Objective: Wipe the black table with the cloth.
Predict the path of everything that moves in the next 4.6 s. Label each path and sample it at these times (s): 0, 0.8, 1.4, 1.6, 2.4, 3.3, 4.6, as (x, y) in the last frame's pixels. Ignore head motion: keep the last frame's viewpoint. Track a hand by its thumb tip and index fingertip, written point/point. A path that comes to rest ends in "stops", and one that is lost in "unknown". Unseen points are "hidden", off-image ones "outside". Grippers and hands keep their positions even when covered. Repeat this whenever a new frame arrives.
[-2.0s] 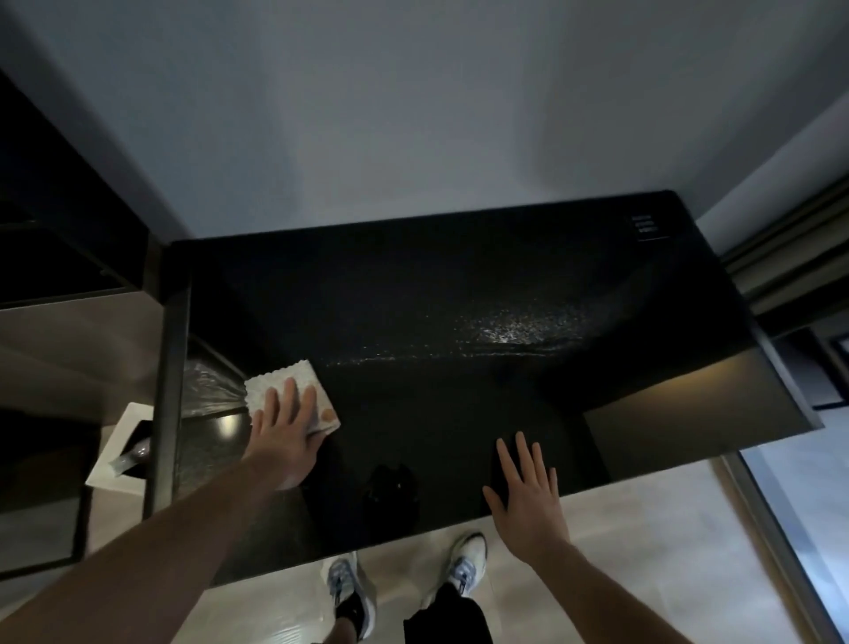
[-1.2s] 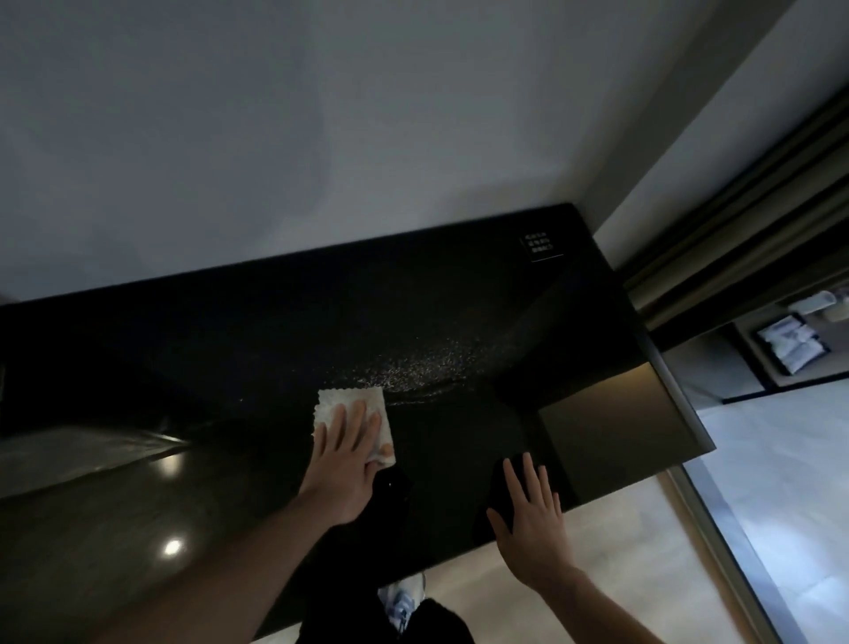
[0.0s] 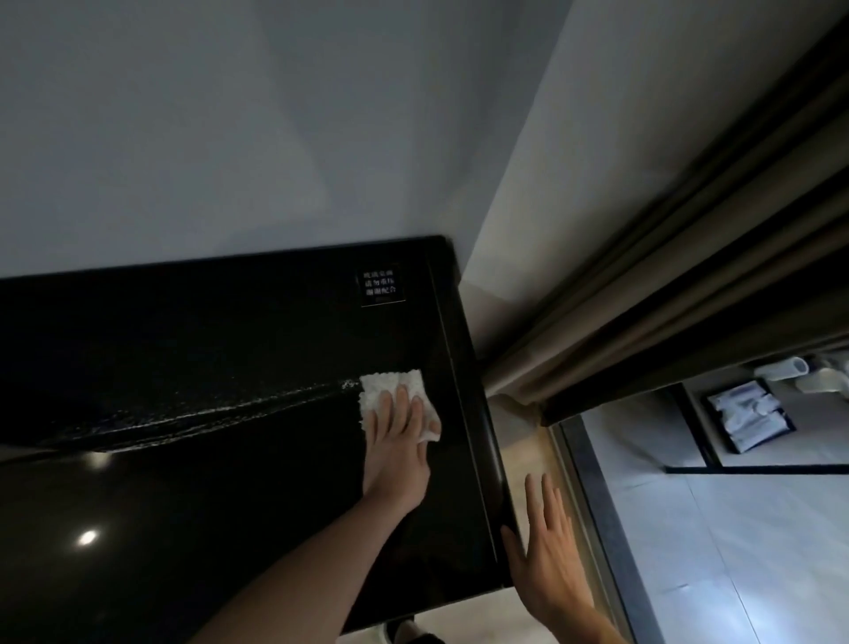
white cleaning cloth: (399, 406) (296, 393) (525, 366) (496, 338) (479, 381) (461, 402) (312, 427)
left hand: (424, 437)/(418, 395) (321, 407)/(314, 365) (535, 372)/(534, 356) (485, 339)/(492, 315) (506, 405)/(511, 381) (197, 583)/(135, 527) outside
right hand: (504, 520)/(538, 471) (474, 513)/(512, 463) (486, 524)/(524, 477) (483, 517)/(519, 470) (492, 521)/(526, 481) (429, 426)/(454, 386) (275, 444)/(299, 407)

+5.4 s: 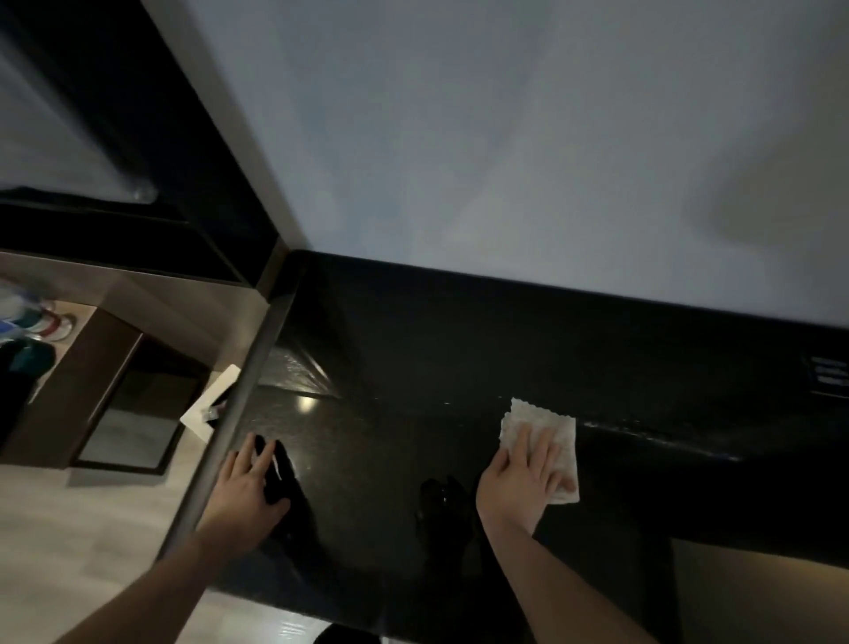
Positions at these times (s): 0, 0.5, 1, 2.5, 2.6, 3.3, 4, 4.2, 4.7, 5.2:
white cleaning cloth: (541, 449) (342, 394) (269, 341) (220, 344) (285, 356) (201, 340) (248, 364) (172, 365) (268, 363) (288, 377)
left hand: (292, 501)/(270, 439) (212, 501)/(210, 441) (204, 504)/(205, 440) (201, 511)/(194, 441) (201, 510)/(193, 441) (200, 513)/(193, 442) (205, 510)/(194, 442) (205, 512)/(196, 449) (201, 505)/(197, 462) (304, 402)/(300, 364)
right hand: (504, 456)/(525, 429) (315, 415)/(332, 376) (285, 364)/(286, 337) (231, 374)/(230, 340) (283, 392)/(291, 353) (214, 376)/(207, 335) (242, 397)/(244, 354) (170, 395)/(179, 355) (259, 407)/(247, 361) (369, 463)/(387, 412)

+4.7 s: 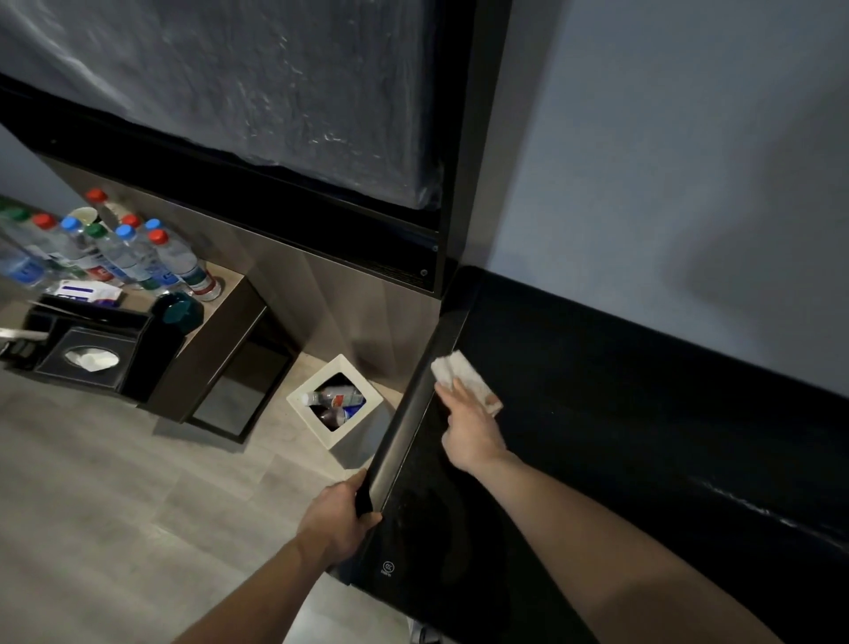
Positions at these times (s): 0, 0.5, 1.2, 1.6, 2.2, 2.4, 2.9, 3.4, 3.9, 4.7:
white cleaning cloth: (464, 382) (468, 398) (599, 451) (667, 485) (749, 513) (787, 529) outside outside outside outside
left hand: (378, 512)/(369, 464) (486, 428)/(478, 386) (630, 494)/(608, 446) (696, 534)/(683, 480) (786, 572)/(765, 507) (831, 591)/(803, 525) outside outside outside outside
right hand: (451, 425)/(441, 375) (556, 511)/(577, 461) outside/(774, 595) outside outside outside outside outside outside outside

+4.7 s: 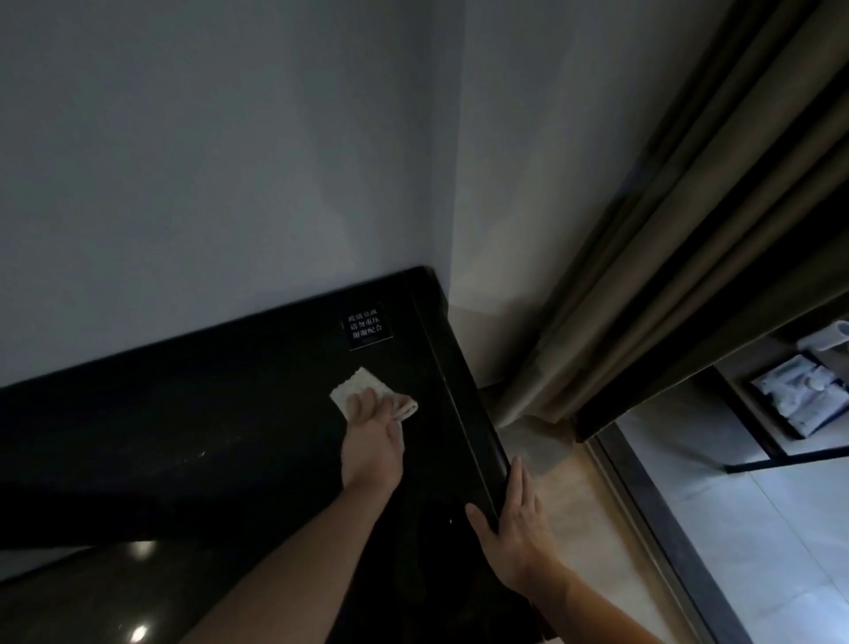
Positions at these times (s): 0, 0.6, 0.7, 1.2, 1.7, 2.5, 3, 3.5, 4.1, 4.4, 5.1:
white cleaning cloth: (371, 397) (454, 349) (424, 353) (412, 419) (430, 384) (243, 418) (437, 369) (371, 408) (158, 477) (53, 520) (52, 508)
left hand: (392, 420)/(392, 395) (464, 355)/(471, 341) (436, 373)/(442, 348) (338, 473)/(323, 422) (264, 553)/(219, 482) (117, 621)/(85, 525) (126, 622)/(95, 516) (119, 625)/(91, 517) outside outside outside
right hand: (467, 499)/(521, 455) (466, 497)/(520, 457) (466, 498)/(521, 455) (420, 432)/(444, 374) (426, 405)/(425, 361) (272, 453)/(242, 408) (440, 400)/(439, 370) (342, 423)/(364, 383) (117, 494)/(157, 450) (12, 543)/(48, 489) (37, 529)/(67, 481)

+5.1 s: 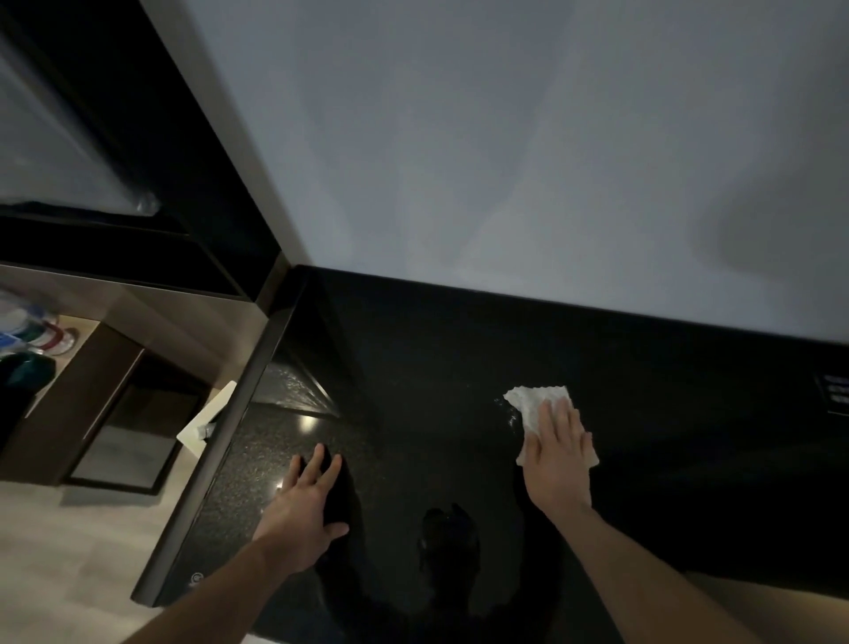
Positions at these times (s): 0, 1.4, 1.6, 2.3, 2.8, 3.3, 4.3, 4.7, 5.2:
white cleaning cloth: (549, 421) (253, 342) (383, 338) (197, 351) (330, 321) (330, 399) (280, 377) (296, 359) (312, 343)
left hand: (347, 521)/(335, 446) (201, 507)/(209, 464) (213, 474)/(218, 447) (209, 473)/(220, 448) (211, 471)/(214, 445) (213, 473)/(212, 450) (278, 404)/(275, 358) (326, 385)/(310, 349) (340, 369)/(327, 335)
right hand: (537, 432)/(553, 402) (265, 367)/(274, 337) (395, 365)/(401, 336) (215, 367)/(220, 335) (350, 345)/(350, 316) (310, 429)/(325, 382) (346, 417)/(362, 378) (432, 466)/(458, 423) (444, 470)/(464, 426)

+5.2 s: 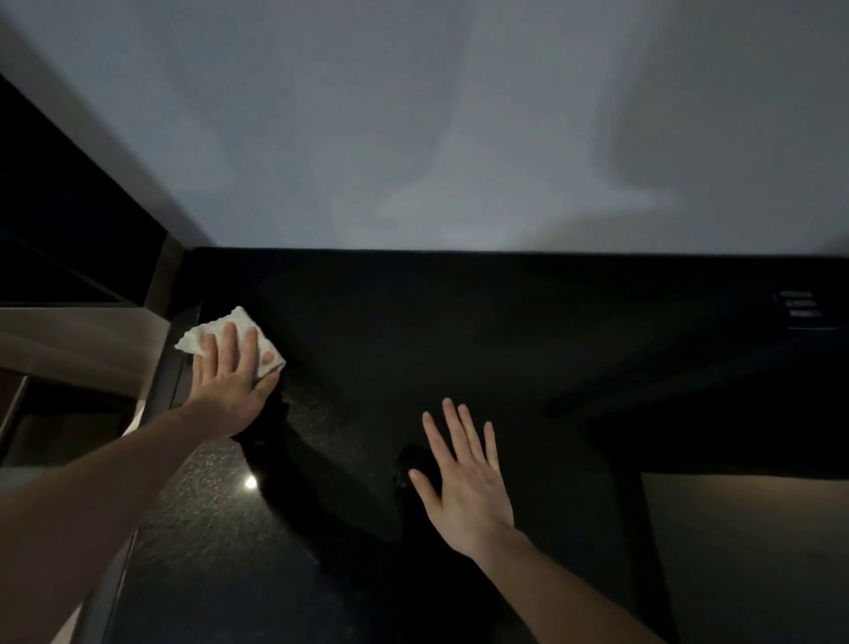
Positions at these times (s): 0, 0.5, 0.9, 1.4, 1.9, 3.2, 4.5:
white cleaning cloth: (232, 345) (403, 332) (532, 318) (635, 310) (540, 315) outside outside
left hand: (274, 370)/(249, 331) (440, 366)/(420, 321) (564, 350)/(545, 305) (658, 343)/(652, 299) (564, 346)/(548, 306) outside outside/(848, 345)
right hand: (416, 469)/(431, 413) (612, 467)/(626, 418) (723, 453)/(727, 407) (720, 455)/(727, 409) (721, 455)/(725, 409) outside outside

